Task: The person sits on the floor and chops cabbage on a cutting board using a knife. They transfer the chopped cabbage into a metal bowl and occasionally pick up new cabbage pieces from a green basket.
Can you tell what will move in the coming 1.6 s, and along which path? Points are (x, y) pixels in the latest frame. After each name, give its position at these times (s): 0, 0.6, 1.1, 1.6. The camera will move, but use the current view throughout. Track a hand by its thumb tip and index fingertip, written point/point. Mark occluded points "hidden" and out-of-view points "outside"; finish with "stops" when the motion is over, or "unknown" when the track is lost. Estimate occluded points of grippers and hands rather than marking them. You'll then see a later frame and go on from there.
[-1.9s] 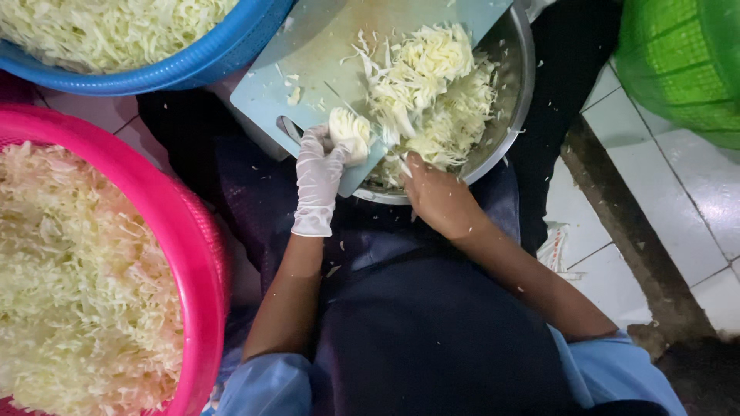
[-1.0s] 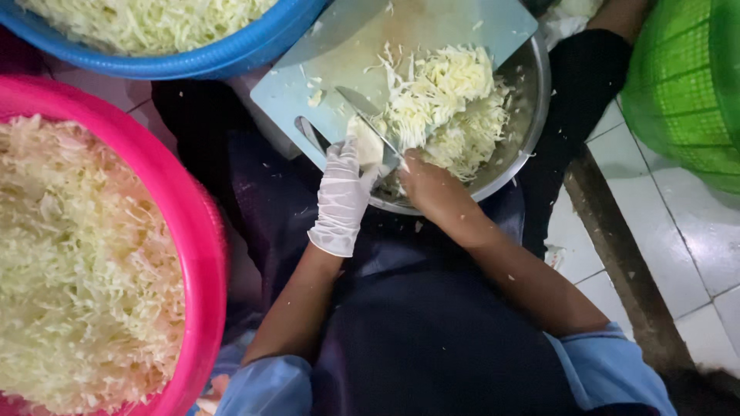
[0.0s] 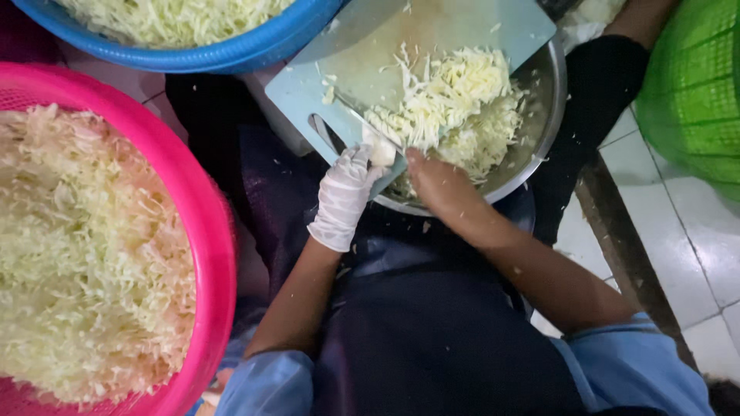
white-handled kitchen knife: (386, 136) (387, 143) (501, 34) (496, 118)
small cabbage chunk: (379, 148) (377, 151) (360, 125) (397, 135)
pile of shredded cabbage: (446, 92) (446, 92) (446, 92) (458, 156)
left hand: (386, 176)/(369, 150) (388, 172)/(373, 158) (377, 135)/(363, 118) (406, 153)/(398, 135)
right hand: (409, 172)/(414, 163) (412, 180)/(417, 169) (522, 78)/(524, 59) (535, 122)/(516, 111)

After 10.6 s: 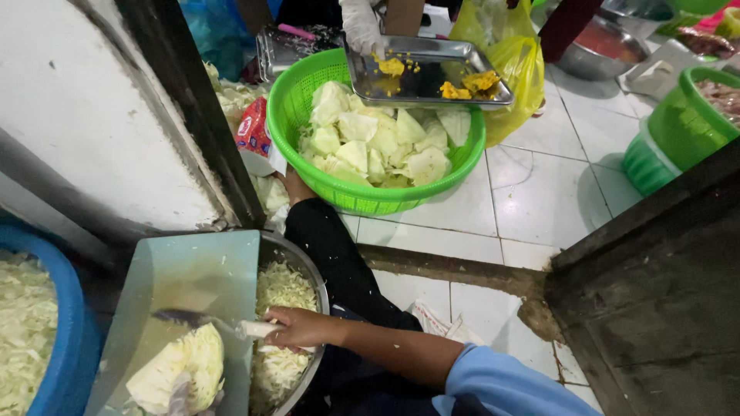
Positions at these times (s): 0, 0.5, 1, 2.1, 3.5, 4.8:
white-handled kitchen knife: (222, 325) (298, 227) (415, 176) (326, 221) (242, 268) (237, 319)
large cabbage wedge: hidden hidden (173, 380) (182, 377) (152, 386) (176, 366)
right hand: (267, 346)/(263, 333) (314, 265)/(310, 246) (409, 206)/(408, 198) (332, 260)/(326, 246) (267, 306)/(262, 286) (272, 341)/(269, 320)

